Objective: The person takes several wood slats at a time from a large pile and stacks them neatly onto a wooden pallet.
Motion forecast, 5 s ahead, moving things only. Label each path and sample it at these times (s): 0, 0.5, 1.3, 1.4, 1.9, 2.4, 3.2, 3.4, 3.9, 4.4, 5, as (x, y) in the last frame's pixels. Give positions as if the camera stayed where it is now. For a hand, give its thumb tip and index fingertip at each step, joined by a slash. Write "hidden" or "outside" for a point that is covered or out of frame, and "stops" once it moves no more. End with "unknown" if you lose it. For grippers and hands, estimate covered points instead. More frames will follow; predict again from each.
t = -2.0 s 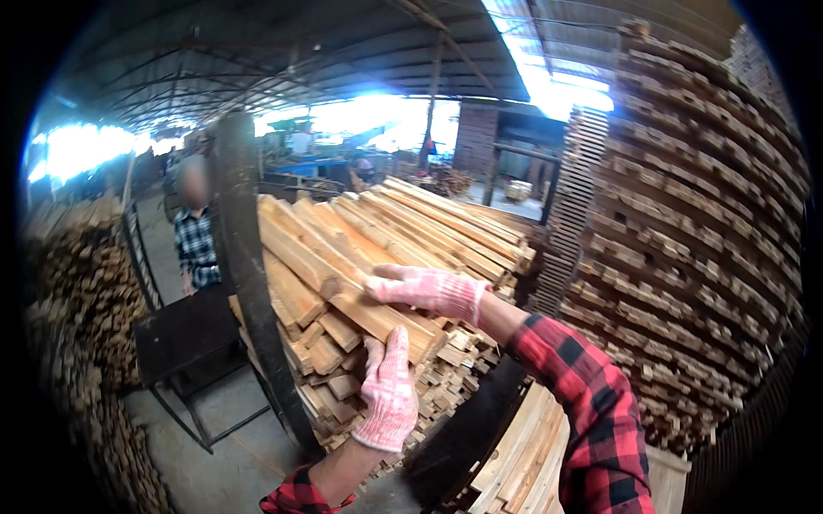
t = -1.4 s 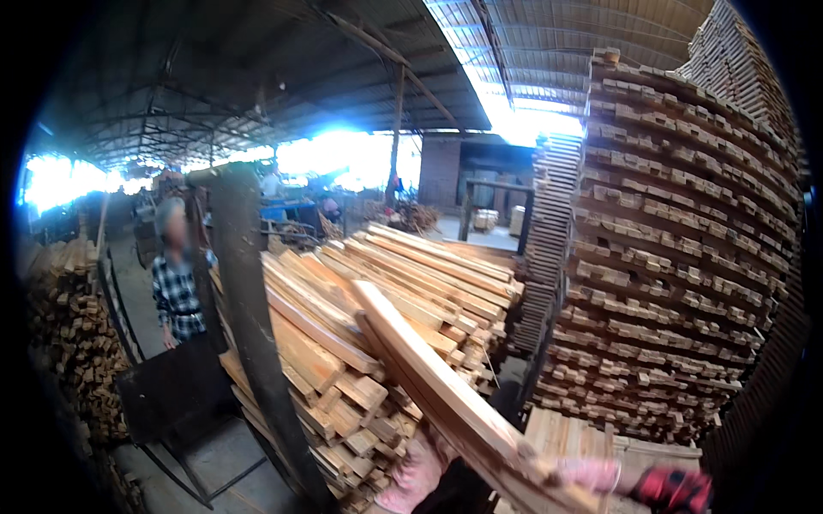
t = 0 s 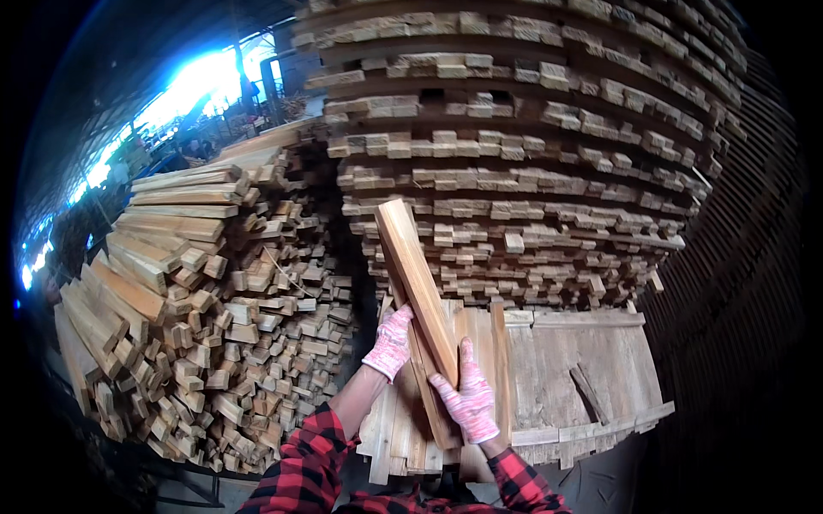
bundle of wood slats: (422, 319) (487, 384) (512, 380) (520, 368) (494, 346) hidden hidden hidden hidden (518, 391) hidden
bundle of wood slats: hidden hidden hidden hidden (102, 312) (102, 312) (112, 313) (125, 326) (232, 341) (438, 346) (526, 399)
left hand: (408, 304)/(412, 301) (469, 355)/(477, 361) (517, 389)/(497, 360) (505, 410)/(491, 365) (463, 388)/(456, 374) (205, 438)/(200, 418) (155, 377)/(169, 347) (143, 372)/(171, 340) (248, 389)/(257, 356) (445, 371)/(440, 354) (515, 369)/(519, 380)
right hand: (434, 380)/(469, 343) (496, 411)/(519, 384) (530, 381)/(541, 365) (538, 373)/(552, 356) (433, 369)/(449, 332) (138, 380)/(98, 329) (132, 336)/(112, 324) (169, 363)/(136, 353) (319, 442)/(331, 356) (431, 399)/(446, 369) (523, 415)/(542, 390)

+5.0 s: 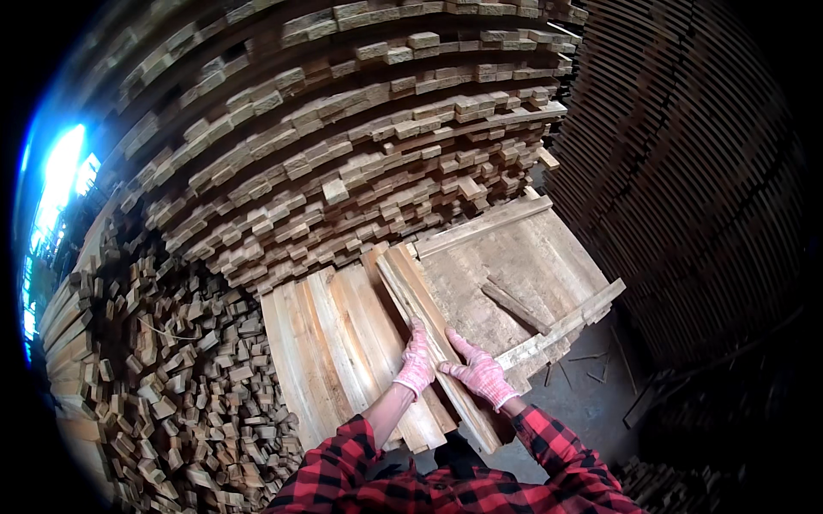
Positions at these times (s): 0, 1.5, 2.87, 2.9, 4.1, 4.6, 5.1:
bundle of wood slats: (437, 344) (386, 290) hidden hidden (447, 311) stops
bundle of wood slats: hidden hidden hidden hidden (159, 365) (301, 348) (406, 366)
left hand: (411, 318)/(429, 322) (377, 374)/(366, 347) unknown
right hand: (438, 367)/(450, 329) (330, 356)/(326, 313) unknown

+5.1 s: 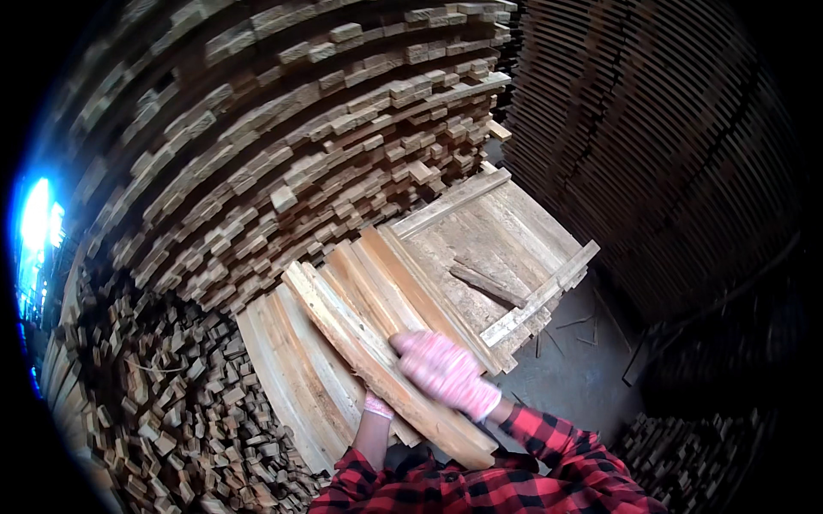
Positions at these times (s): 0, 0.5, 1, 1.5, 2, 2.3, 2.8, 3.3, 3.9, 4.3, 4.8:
bundle of wood slats: (386, 360) (398, 339) (400, 330) (406, 331) (422, 324) (414, 330) (426, 316) (462, 271) hidden hidden hidden
left hand: (363, 354)/(389, 340) (369, 336)/(404, 327) (369, 330)/(405, 321) (376, 317)/(408, 316) (392, 316)/(413, 320) (372, 319)/(410, 317) (391, 305)/(419, 307) (452, 298)/(411, 282) (358, 362)/(346, 357) outside unknown
right hand: (409, 364)/(404, 334) (434, 300)/(436, 282) (416, 343)/(412, 306) (418, 312)/(419, 282) (443, 291)/(453, 255) (438, 283)/(446, 254) (435, 333)/(432, 302) (470, 288)/(474, 261) (342, 364)/(328, 329) (258, 488)/(223, 468) unknown

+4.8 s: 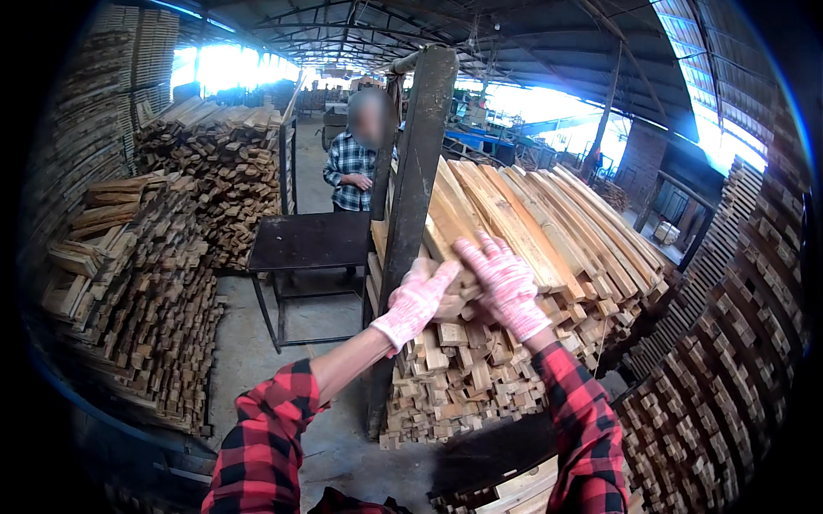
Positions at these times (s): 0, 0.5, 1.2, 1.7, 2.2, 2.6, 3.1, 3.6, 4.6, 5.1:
bundle of wood slats: (450, 225) (455, 225) (488, 315) (506, 374) (467, 378) (470, 364) (507, 373) (528, 391) (676, 461) (646, 489)
left hand: (451, 268)/(440, 273) (469, 223)/(485, 236) (469, 299)/(479, 302) (505, 405)/(507, 391) (442, 435)/(447, 421) (450, 448)/(458, 431) (474, 448)/(480, 424) (488, 462)/(496, 427) (622, 493)/(645, 464) outside/(627, 479)
right hand: (479, 285)/(459, 242) (498, 283)/(478, 239) (531, 333)/(530, 308) (547, 427)/(541, 390) (464, 453)/(487, 427) (466, 451)/(484, 422) (467, 452)/(487, 431) (487, 474)/(527, 444) (628, 496)/(656, 476) outside/(609, 498)

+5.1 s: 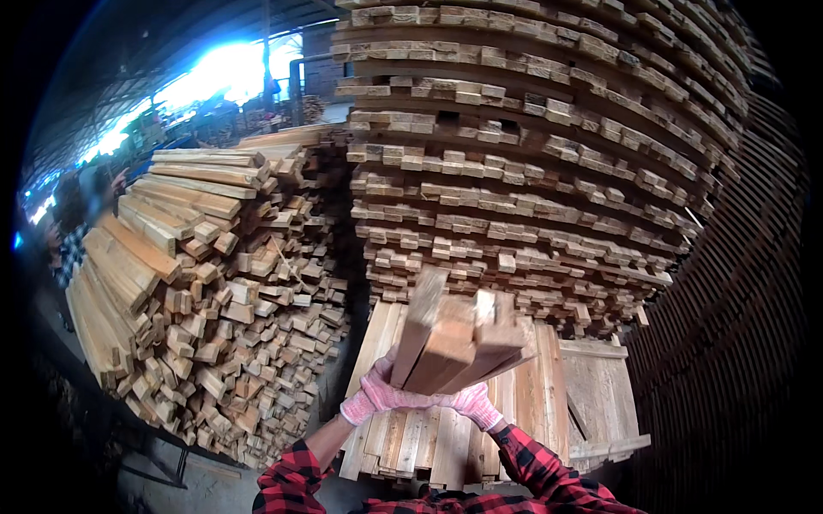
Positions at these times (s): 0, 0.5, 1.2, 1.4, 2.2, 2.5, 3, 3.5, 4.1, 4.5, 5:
bundle of wood slats: (450, 347) (465, 388) (503, 420) (503, 418) (501, 416) (502, 417) (503, 416) (491, 412) (545, 411) (549, 416) (559, 413)
left hand: (431, 407)/(421, 351) (453, 372)/(458, 373) (477, 390)/(478, 395) (478, 389)/(478, 394) (470, 388)/(475, 401) (480, 387)/(484, 399) (494, 389)/(489, 392) (504, 386)/(494, 389) (542, 384)/(536, 390) (543, 394)/(544, 404) (537, 378)/(553, 394)
right hand: (429, 404)/(438, 371) (476, 402)/(482, 388) (532, 411)/(551, 412) (537, 413)/(549, 418) (517, 411)/(542, 387) (528, 412)/(546, 392) (524, 421)/(541, 398) (571, 394)/(579, 380) (559, 423)/(564, 416) (593, 393)/(594, 399) (569, 427)/(574, 408)

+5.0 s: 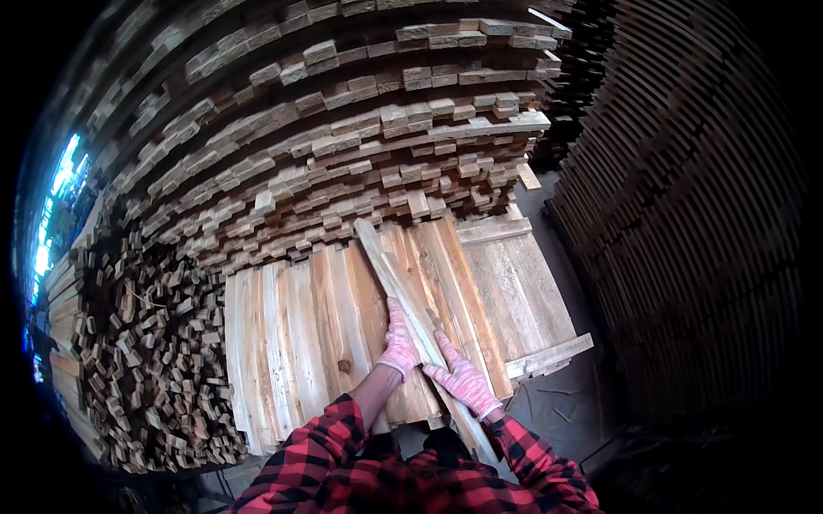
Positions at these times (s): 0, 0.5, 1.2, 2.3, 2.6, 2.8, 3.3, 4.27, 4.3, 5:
bundle of wood slats: (424, 341) (496, 293) (481, 286) hidden hidden hidden hidden (462, 308) stops
bundle of wood slats: hidden hidden hidden (66, 390) (64, 385) (63, 385) (79, 412) (149, 398) (149, 394) (275, 301)
left hand: (386, 302)/(424, 309) (470, 369)/(454, 325) (457, 363)/(442, 320) (107, 404)/(80, 396) (96, 384)/(71, 377) (84, 377)/(68, 384) (101, 430)/(104, 426) (164, 430)/(159, 403) (167, 425)/(162, 397) (268, 341)/(266, 306)
right hand: (426, 366)/(440, 331) (490, 311)/(503, 283) (454, 285)/(460, 259) (105, 385)/(76, 372) (90, 360)/(62, 354) (84, 360)/(69, 360) (114, 406)/(90, 394) (165, 429)/(161, 399) (165, 427)/(162, 392) (273, 360)/(292, 311)

